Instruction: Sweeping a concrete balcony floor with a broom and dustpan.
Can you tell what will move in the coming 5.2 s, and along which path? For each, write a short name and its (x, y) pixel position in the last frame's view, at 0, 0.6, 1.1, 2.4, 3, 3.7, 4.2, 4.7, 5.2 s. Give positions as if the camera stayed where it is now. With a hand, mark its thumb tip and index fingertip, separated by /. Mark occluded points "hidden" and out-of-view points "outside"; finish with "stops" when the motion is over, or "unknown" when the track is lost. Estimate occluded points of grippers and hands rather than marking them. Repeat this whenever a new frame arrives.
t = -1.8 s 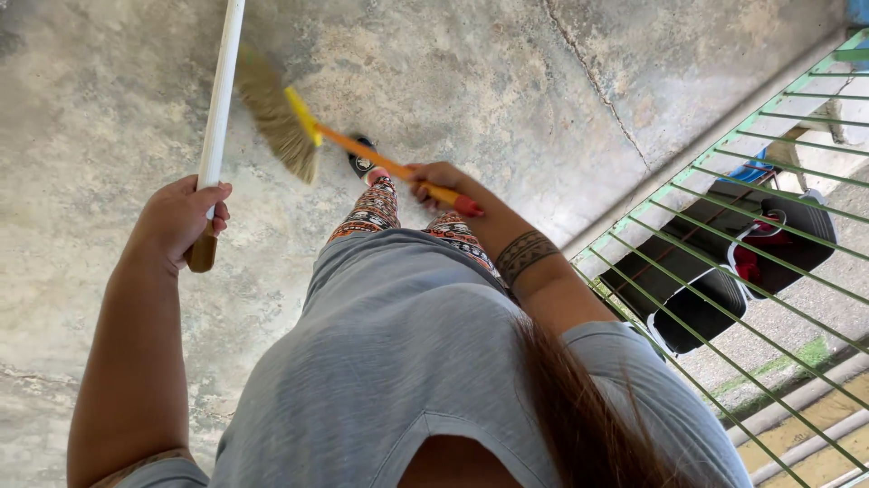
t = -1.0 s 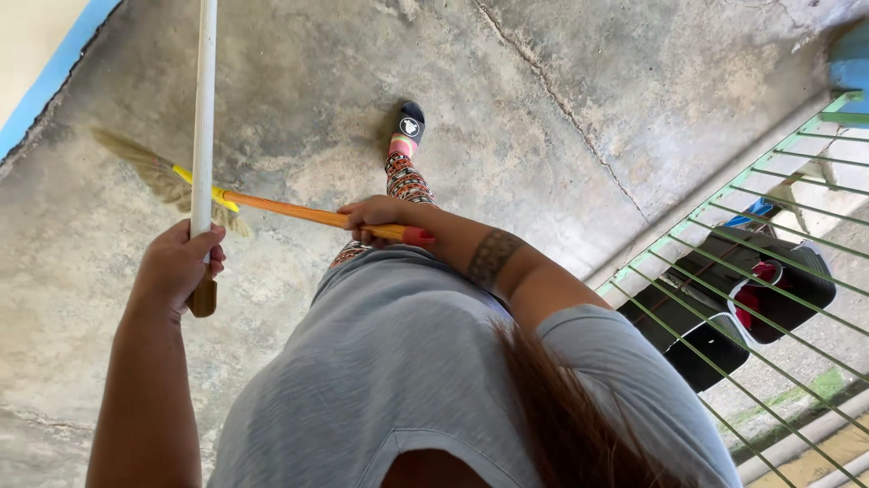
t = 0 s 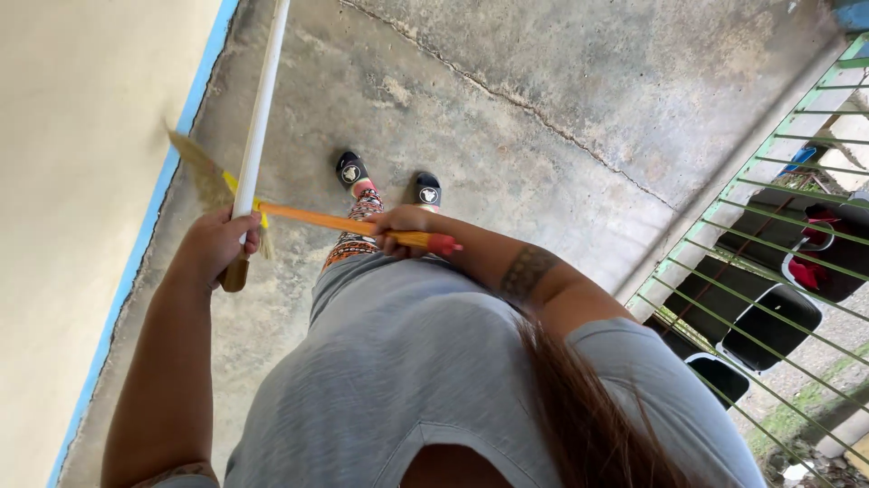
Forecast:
grass broom with orange handle: (288, 213) outside outside outside outside outside outside outside outside
brown dustpan with long white handle: (270, 61) outside (253, 18) outside stops
left hand: (257, 216)/(260, 224) (180, 188)/(175, 204) (231, 150)/(226, 162) outside outside unknown
right hand: (374, 232)/(359, 222) (427, 74)/(439, 55) outside outside outside outside outside outside outside

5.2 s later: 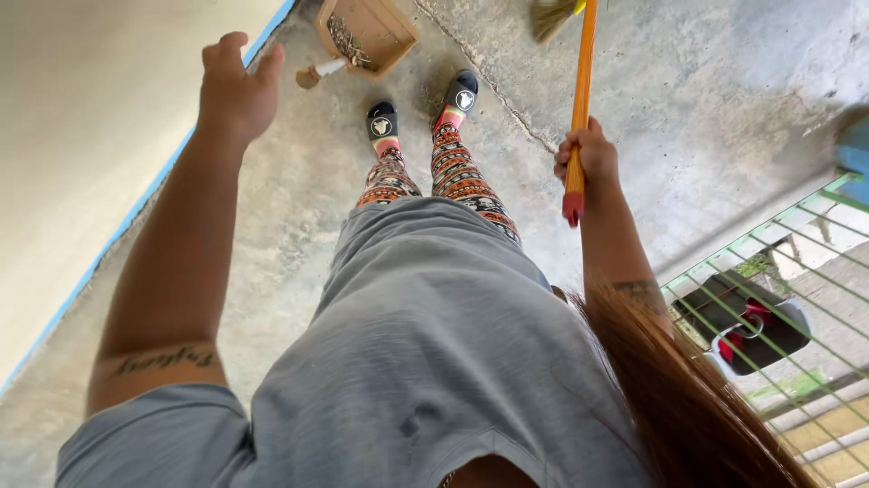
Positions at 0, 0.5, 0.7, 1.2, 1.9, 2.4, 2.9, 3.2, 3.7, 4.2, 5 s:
grass broom with orange handle: (587, 49) (564, 95) (559, 117) (403, 89) (547, 48) (675, 79) outside outside outside outside (687, 70)
brown dustpan with long white handle: (345, 61) (350, 56) (398, 4) outside outside outside outside outside outside outside outside
left hand: (286, 52)/(264, 44) (365, 101)/(358, 102) (362, 90)/(351, 96) (364, 72)/(359, 76) (371, 62)/(368, 68) outside/(464, 8) outside outside outside outside outside
right hand: (575, 136)/(579, 117) (563, 239)/(565, 210) (556, 255)/(555, 225) (463, 171)/(465, 179) (530, 188)/(537, 155) (629, 140)/(629, 132) (639, 64)/(631, 29) outside outside outside (641, 93)/(633, 95)

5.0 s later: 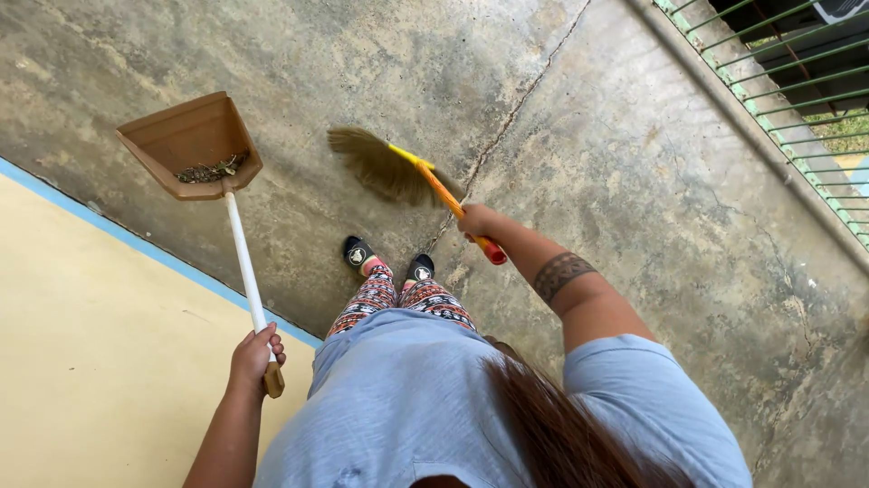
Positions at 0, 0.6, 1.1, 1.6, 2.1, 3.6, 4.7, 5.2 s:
grass broom with orange handle: (433, 182) (557, 281) (630, 281) (519, 73) (628, 165) (663, 173) (704, 22) (526, 14)
brown dustpan with long white handle: (230, 198) (299, 223) (327, 180) (322, 111) (284, 89) (419, 52) outside outside
left hand: (274, 324)/(275, 330) (310, 329)/(307, 336) (294, 277)/(288, 284) (273, 215)/(270, 223) (252, 186)/(247, 191) (371, 121)/(366, 127) (382, 49)/(378, 52) (338, 61)/(331, 61)
right hand: (459, 225)/(459, 220) (656, 413)/(666, 413) (664, 316)/(673, 317) (584, 122)/(592, 127) (694, 217)/(708, 224) (638, 175)/(637, 175) (670, 97)/(684, 90) (489, 56)/(492, 57)

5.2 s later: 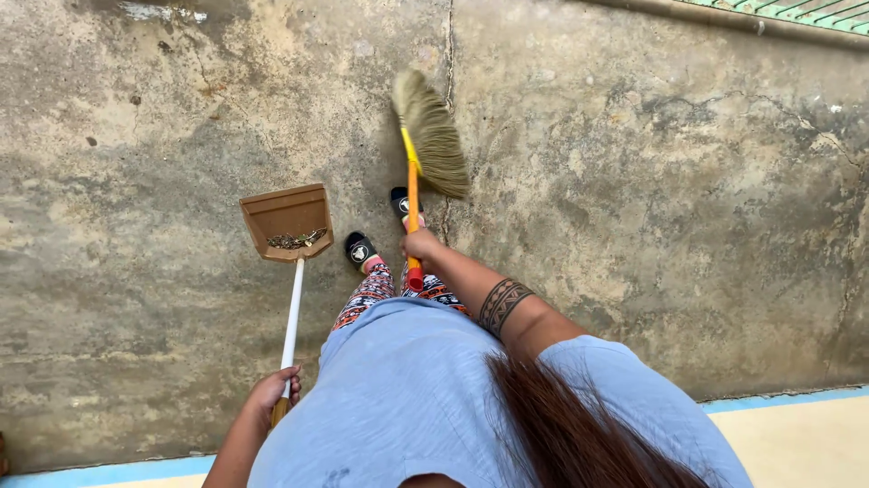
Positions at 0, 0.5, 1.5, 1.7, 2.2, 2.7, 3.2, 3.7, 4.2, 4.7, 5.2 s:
grass broom with orange handle: (413, 179) (515, 162) (317, 152) (463, 116) (387, 196) (349, 146) (585, 59) outside outside outside outside
brown dustpan with long white handle: (300, 262) (277, 285) (282, 280) (280, 276) (283, 285) (298, 250) (333, 150) (352, 26) outside (396, 6) (429, 11)
left hand: (299, 365)/(295, 376) (281, 368)/(281, 375) (292, 375)/(289, 387) (290, 371)/(286, 383) (299, 377)/(299, 385) (301, 322)/(300, 328) (328, 204)/(327, 209) (333, 83)/(332, 90) (350, 35)/(350, 42) (405, 77)/(409, 84) (440, 73)/(446, 80)
right hand: (406, 243)/(408, 237) (541, 251)/(549, 225) (412, 244)/(410, 208) (513, 234)/(518, 197) (400, 260)/(403, 248) (459, 222)/(448, 196) (643, 142)/(633, 128) outside outside outside outside

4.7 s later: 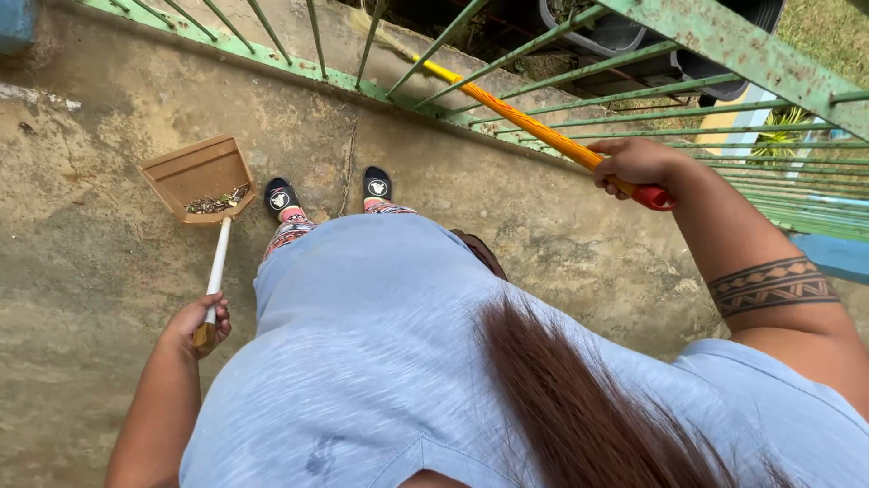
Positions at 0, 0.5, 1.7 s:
grass broom with orange handle: (483, 98) (476, 87) (460, 60)
brown dustpan with long white handle: (227, 221) (261, 227) (258, 219)
left hand: (222, 292)/(223, 301) (261, 290)/(264, 298) (268, 300)/(272, 308)
right hand: (596, 177)/(585, 150) (555, 115)/(544, 104) (525, 113)/(516, 93)

